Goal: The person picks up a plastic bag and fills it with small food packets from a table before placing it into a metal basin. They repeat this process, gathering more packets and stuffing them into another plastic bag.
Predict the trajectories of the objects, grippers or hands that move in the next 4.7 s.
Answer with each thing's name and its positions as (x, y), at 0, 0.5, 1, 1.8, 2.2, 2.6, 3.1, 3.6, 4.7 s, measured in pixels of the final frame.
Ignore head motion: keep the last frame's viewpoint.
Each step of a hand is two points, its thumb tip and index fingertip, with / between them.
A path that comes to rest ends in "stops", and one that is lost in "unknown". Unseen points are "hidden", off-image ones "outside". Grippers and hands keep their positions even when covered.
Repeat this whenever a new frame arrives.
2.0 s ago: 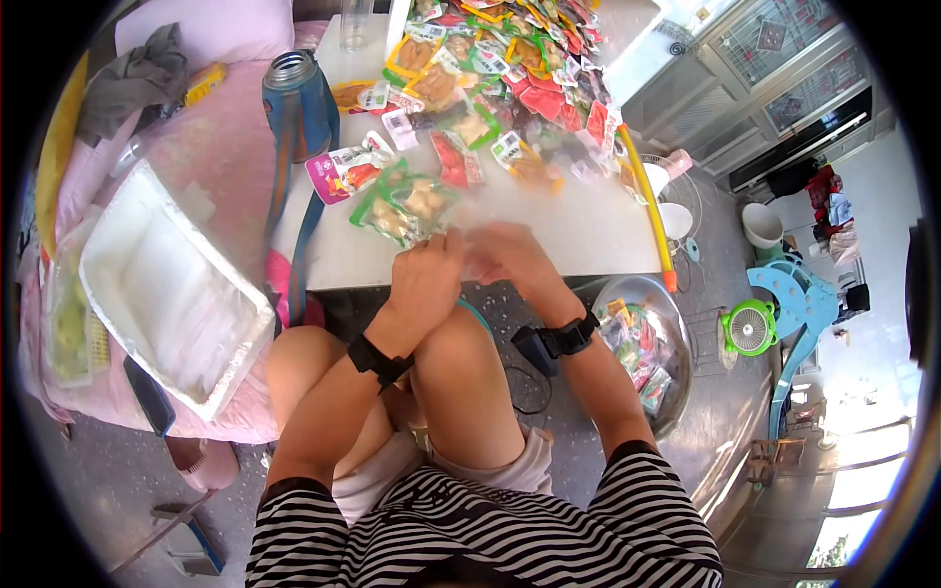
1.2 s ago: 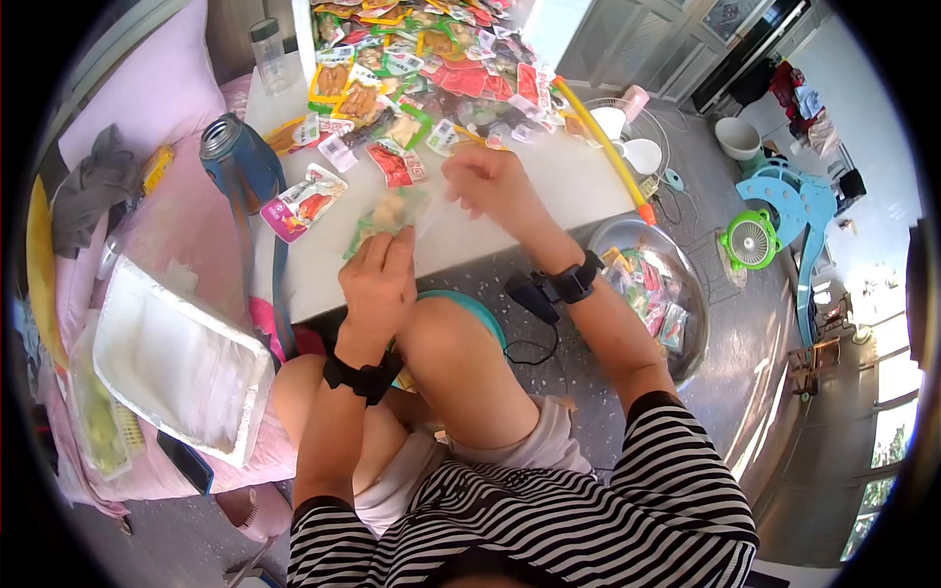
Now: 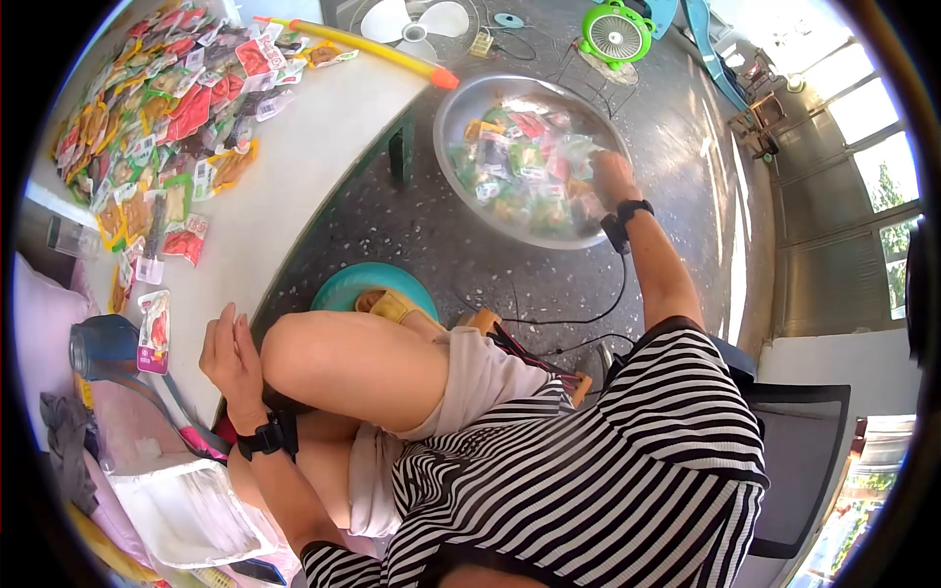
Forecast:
clear plastic bag: hidden hidden hidden hidden (118, 402) (178, 309) (185, 302) (181, 310) (195, 303)
yellow snack packet: (225, 169) (225, 169) (225, 169) (225, 169) (225, 169) (225, 169) (225, 169) (225, 169) (256, 241)
left hand: (237, 317)/(231, 305) (182, 341)/(170, 332) (185, 361)/(177, 358) (180, 516)/(182, 517) (145, 391)/(142, 396) (212, 310)/(205, 324) (224, 326)/(217, 319) (218, 340)/(210, 333) (237, 318)/(229, 320)
right hand: (591, 161)/(589, 163) (489, 173)/(486, 170) (319, 224)/(312, 218) (320, 246)/(312, 240) (244, 273)/(245, 273) (200, 291)/(215, 294) (217, 284)/(217, 278) (223, 259)/(222, 250) (249, 220)/(254, 230)

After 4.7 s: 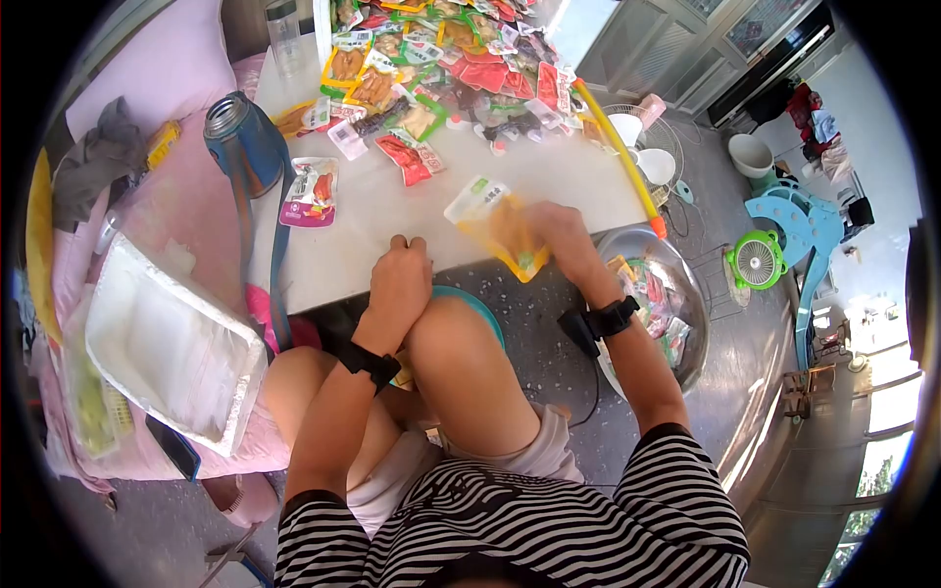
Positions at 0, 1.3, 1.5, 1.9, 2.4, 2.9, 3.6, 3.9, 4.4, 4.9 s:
yellow snack packet: (500, 228) (514, 211) (518, 213) (531, 253) (482, 250) (397, 225) (395, 194) (399, 194) (401, 194) (394, 199)
yellow snack packet: (594, 132) (594, 132) (594, 132) (594, 132) (594, 132) (594, 132) (594, 132) (594, 132) (589, 171) (554, 238)
right hand: (531, 215)/(519, 223) (522, 212)/(533, 181) (522, 216)/(534, 194) (551, 247)/(543, 247) (499, 244)/(494, 245) (466, 245)/(463, 242) (491, 231)/(478, 229) (597, 177)/(597, 167) (588, 193)/(605, 187) (575, 252)/(571, 254)

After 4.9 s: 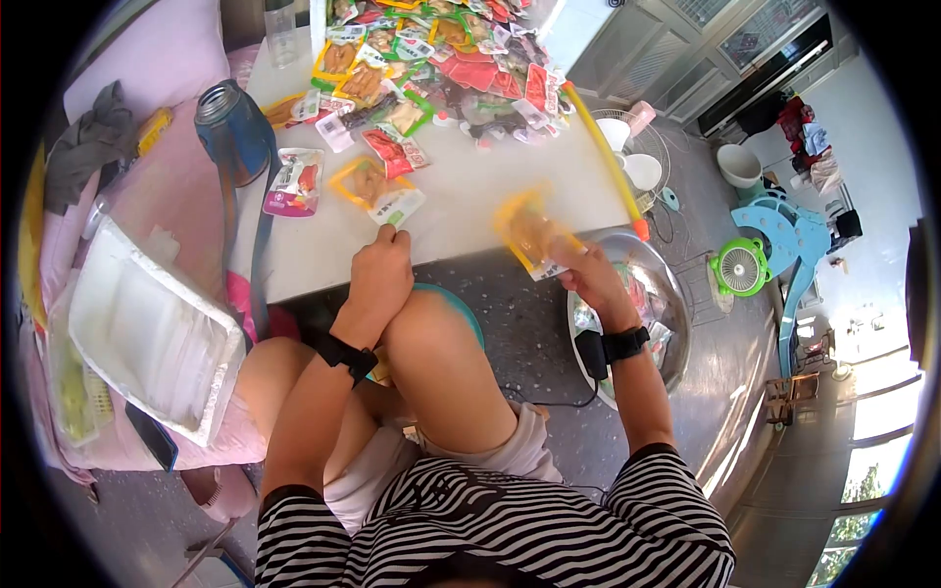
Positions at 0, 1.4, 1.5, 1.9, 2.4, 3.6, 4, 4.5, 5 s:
clear plastic bag: (378, 196) (358, 202) (359, 202) (344, 201) (353, 202) (352, 205) (352, 206) (351, 212) (338, 214)
yellow snack packet: (376, 191) (351, 203) (353, 203) (340, 203) (348, 201) (348, 204) (343, 203) hidden hidden
yellow snack packet: (534, 234) (355, 193) (356, 193) (339, 189) (342, 184) (353, 195) (344, 195) hidden hidden
yellow snack packet: (363, 79) (363, 79) (363, 79) (363, 79) (364, 80) (453, 265) (419, 231) (360, 216) (339, 216)
left hand: (399, 253)/(402, 248) (397, 260)/(396, 250) (400, 261)/(398, 252) (391, 265)/(388, 254) (395, 268)/(390, 259) (386, 254)/(383, 251) (393, 262)/(391, 244) stops
right hand: (555, 249)/(551, 251) (406, 233)/(400, 243) (409, 235)/(404, 246) (410, 219)/(420, 228) (373, 80)/(367, 52) (485, 255)/(476, 258) (439, 226)/(429, 223) (413, 236)/(409, 241) (407, 235)/(410, 245)

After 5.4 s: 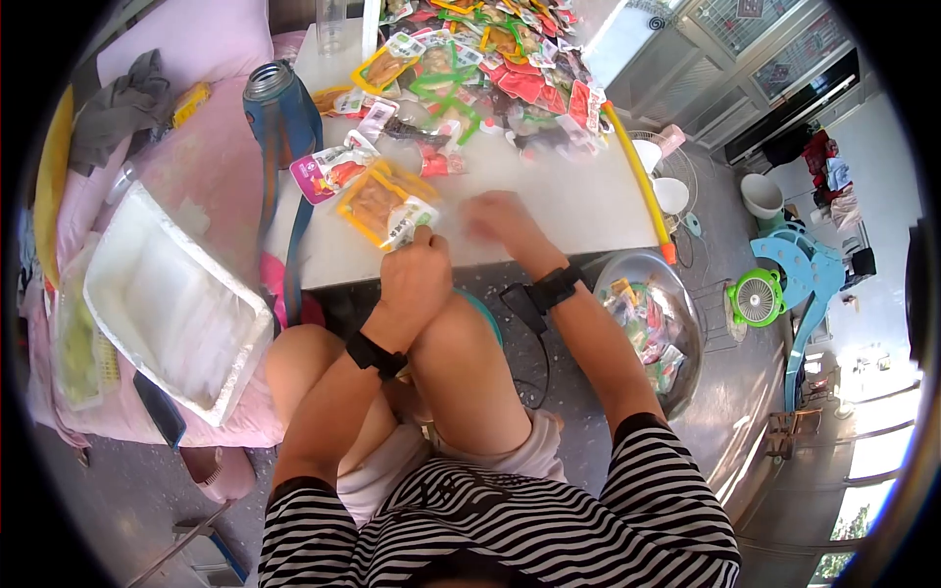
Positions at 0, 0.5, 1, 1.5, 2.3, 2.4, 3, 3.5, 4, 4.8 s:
clear plastic bag: (390, 206) (444, 217) (551, 302) (697, 348) hidden hidden hidden hidden hidden hidden
yellow snack packet: (387, 207) (452, 216) (577, 313) hidden hidden hidden hidden hidden hidden hidden
clear plastic bag: hidden hidden hidden hidden hidden hidden hidden (186, 327) (420, 157) (420, 197)
left hand: (437, 262)/(433, 253) (446, 251)/(455, 233) (489, 295)/(508, 280) (494, 284)/(502, 269) (332, 211)/(324, 187) (340, 214)/(330, 191) (187, 265)/(187, 261) (170, 304)/(168, 310) (421, 207)/(422, 208) (441, 241)/(445, 231)
right hand: (469, 202)/(468, 207) (500, 216)/(512, 184) (594, 314)/(594, 305) (704, 352)/(706, 350) (603, 277)/(602, 268) (583, 264)/(581, 254) (524, 262)/(519, 251) (547, 270)/(540, 259) (480, 209)/(463, 213) (473, 218)/(477, 212)

